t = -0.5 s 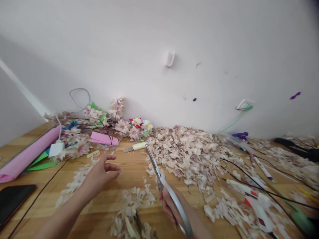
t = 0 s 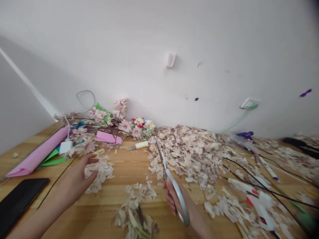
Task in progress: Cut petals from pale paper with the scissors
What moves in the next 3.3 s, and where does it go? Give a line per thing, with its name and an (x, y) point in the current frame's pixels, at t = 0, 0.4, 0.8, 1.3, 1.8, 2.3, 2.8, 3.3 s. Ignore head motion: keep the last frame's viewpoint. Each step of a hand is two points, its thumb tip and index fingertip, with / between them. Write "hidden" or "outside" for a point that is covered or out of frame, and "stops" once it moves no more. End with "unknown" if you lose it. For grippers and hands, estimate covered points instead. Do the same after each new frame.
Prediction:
silver scissors with white handles: (166, 172) (180, 163) (179, 165) (178, 166) (173, 165) (167, 167) (165, 169) (173, 162)
right hand: (166, 177)/(164, 189) (176, 164)/(176, 177) (172, 169)/(176, 173) (172, 173)/(175, 172) (171, 174)/(174, 172) (166, 180)/(170, 174) (155, 182)/(161, 177) (173, 178)/(176, 172)

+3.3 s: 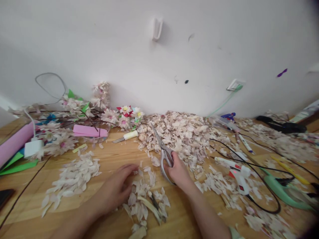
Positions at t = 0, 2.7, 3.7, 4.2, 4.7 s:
silver scissors with white handles: (163, 150) hidden (143, 180) (143, 180) hidden
pale paper piece: hidden (118, 154) (118, 158) (116, 158) (133, 176)
left hand: (130, 184)/(139, 168) (117, 154)/(111, 146) (120, 156)/(110, 147) (118, 154)/(108, 146) (134, 175)/(128, 157)

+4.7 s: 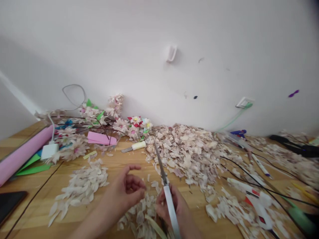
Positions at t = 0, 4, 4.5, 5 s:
silver scissors with white handles: hidden (155, 195) (163, 183) (166, 177)
pale paper piece: (144, 191) (131, 167) (138, 177) (151, 201)
left hand: (145, 189)/(139, 169) (134, 162)/(121, 155) (140, 174)/(128, 162) (151, 203)/(144, 182)

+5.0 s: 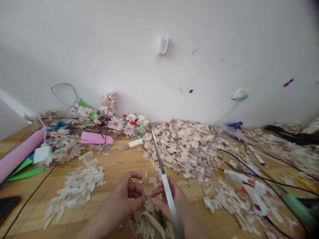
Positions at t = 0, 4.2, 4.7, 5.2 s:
silver scissors with white handles: (163, 173) hidden (172, 164) hidden
left hand: (147, 200)/(140, 180) (95, 185)/(99, 172) (95, 183)/(101, 171) (116, 189)/(121, 182)

